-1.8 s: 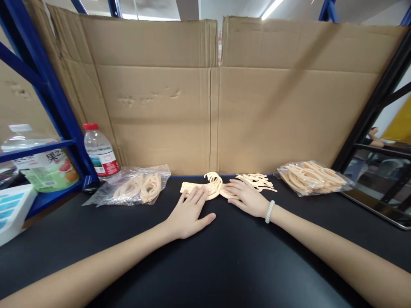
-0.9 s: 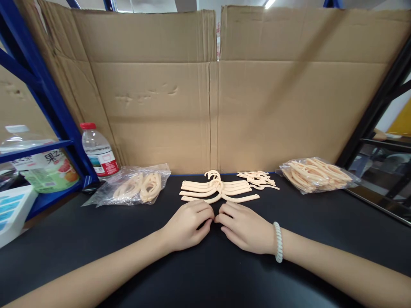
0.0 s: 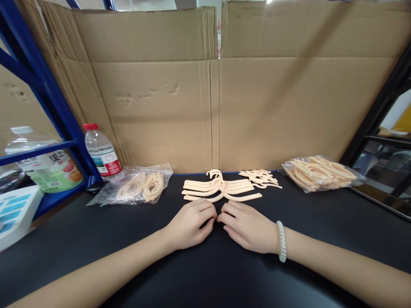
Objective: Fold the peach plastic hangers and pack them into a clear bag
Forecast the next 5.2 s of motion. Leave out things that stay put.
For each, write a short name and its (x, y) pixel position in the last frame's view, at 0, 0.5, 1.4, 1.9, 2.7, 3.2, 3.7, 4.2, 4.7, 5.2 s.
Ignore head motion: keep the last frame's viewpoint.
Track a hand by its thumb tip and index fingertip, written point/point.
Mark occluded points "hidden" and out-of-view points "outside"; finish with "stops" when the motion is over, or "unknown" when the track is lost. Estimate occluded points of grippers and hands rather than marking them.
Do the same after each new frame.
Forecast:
peach plastic hanger: (223, 194) (223, 194) (223, 194) (221, 196) (218, 195) (215, 191) (215, 192) (214, 192) (216, 198) (214, 191)
small peach hanger end piece: hidden hidden hidden hidden (265, 189) (273, 185) (269, 188) (265, 194) (267, 193) (271, 192)
left hand: (213, 218)/(216, 223) (212, 218)/(216, 223) (210, 214)/(215, 203) (209, 209)/(214, 204) (203, 209)/(210, 201) (201, 207)/(209, 203) (201, 207)/(207, 205) stops
right hand: (225, 227)/(221, 226) (230, 228)/(220, 227) (265, 186)/(260, 187) (262, 187)/(261, 190) (271, 182)/(264, 185) (265, 193)/(266, 189) (263, 195)/(262, 200) (259, 201)/(264, 205) (257, 199)/(264, 204) (257, 196)/(264, 201)

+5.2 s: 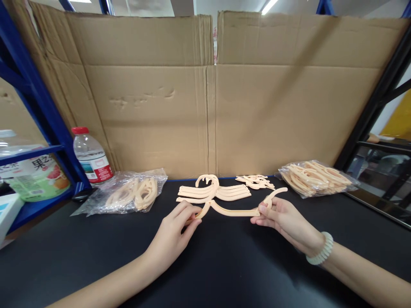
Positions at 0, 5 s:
peach plastic hanger: (210, 201) (218, 222)
small peach hanger end piece: (269, 200) (285, 225)
left hand: (197, 217)/(203, 217) (198, 237)/(204, 235)
right hand: (255, 204)/(262, 209) outside

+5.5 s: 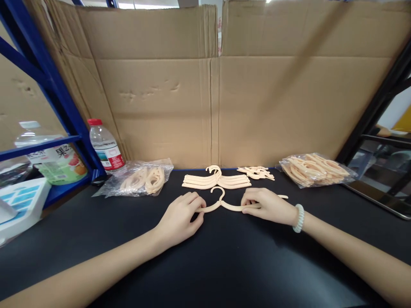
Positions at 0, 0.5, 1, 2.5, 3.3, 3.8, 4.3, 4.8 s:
peach plastic hanger: (217, 183) (217, 183) (217, 183) (217, 184) (217, 186) (214, 183) (218, 186) (222, 190)
small peach hanger end piece: (277, 198) (273, 206) stops
left hand: (200, 212)/(204, 212) (195, 201)/(198, 199) (187, 191)/(193, 188) (193, 195)/(198, 195) (187, 195)/(193, 194) (184, 197)/(187, 200) (192, 197)/(194, 197) (188, 197)/(188, 201)
right hand: (243, 209)/(245, 212) (252, 186)/(250, 189) (271, 179)/(266, 181) (271, 180)/(266, 179) (274, 171)/(268, 170) (270, 171)/(266, 171) (268, 174)/(261, 174) (270, 179)/(268, 182)

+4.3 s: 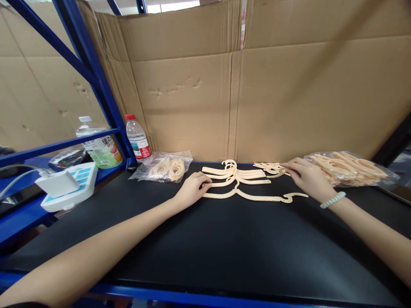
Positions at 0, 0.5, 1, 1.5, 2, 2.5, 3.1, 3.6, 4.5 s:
peach plastic hanger: (234, 177) (238, 181) (235, 172) (234, 172) (235, 171) (235, 172) (235, 171) (233, 169) (233, 167)
small peach hanger end piece: hidden (280, 175) (284, 162) (294, 170) (287, 169) (283, 172) (282, 171) (283, 169) (287, 168)
left hand: (209, 185)/(211, 185) (207, 184)/(207, 188) (206, 180)/(207, 183) (206, 180)/(207, 182) (204, 178)/(204, 181) (205, 178)/(205, 181) (204, 178)/(204, 181) (203, 179)/(204, 181) (208, 178)/(208, 180)
right hand: (287, 168)/(279, 168) (288, 174)/(286, 177) (281, 172)/(286, 170) (279, 178)/(287, 177) (278, 177)/(282, 178) (276, 182)/(280, 181) (272, 179)/(277, 181) (271, 177)/(276, 181) (271, 177)/(278, 178)

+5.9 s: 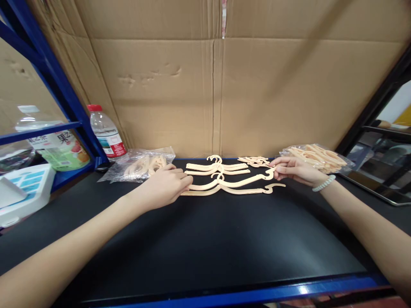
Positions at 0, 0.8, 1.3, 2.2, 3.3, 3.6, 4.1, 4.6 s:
small peach hanger end piece: (271, 172) (272, 187) (270, 190) hidden hidden hidden hidden hidden
left hand: (190, 186)/(183, 192) (194, 194)/(189, 200) (197, 202)/(195, 204) (194, 192)/(193, 198) (188, 191)/(187, 190) (188, 189)/(187, 191) stops
right hand: (277, 170)/(271, 169) (276, 187)/(275, 187) (258, 183)/(254, 179) (253, 196)/(247, 187) (255, 197)/(253, 191) stops

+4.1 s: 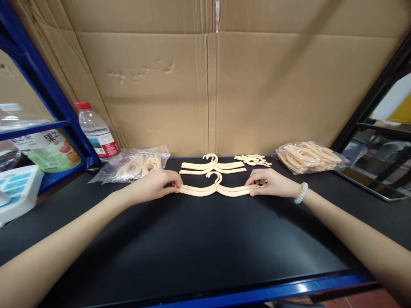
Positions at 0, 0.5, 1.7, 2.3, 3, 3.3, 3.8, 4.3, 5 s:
peach plastic hanger: (213, 169) (213, 169) (213, 169) (213, 169) (213, 169) (213, 168) (212, 168) (213, 150) (214, 159)
small peach hanger end piece: hidden hidden hidden hidden hidden hidden hidden (269, 150) (252, 157)
left hand: (181, 188)/(180, 191) (180, 188)/(178, 191) (181, 189)/(179, 191) (178, 188)/(180, 186) (187, 173)/(190, 169) (187, 174)/(190, 171) (186, 174)/(188, 174) (184, 166)/(187, 164) (185, 177)/(192, 174)
right hand: (248, 194)/(247, 189) (248, 194)/(246, 188) (248, 194)/(247, 189) (270, 154)/(267, 158) (262, 165)/(258, 163) (261, 165)/(257, 164) (261, 159)/(260, 163) (266, 149)/(270, 154) (259, 163)/(257, 162)

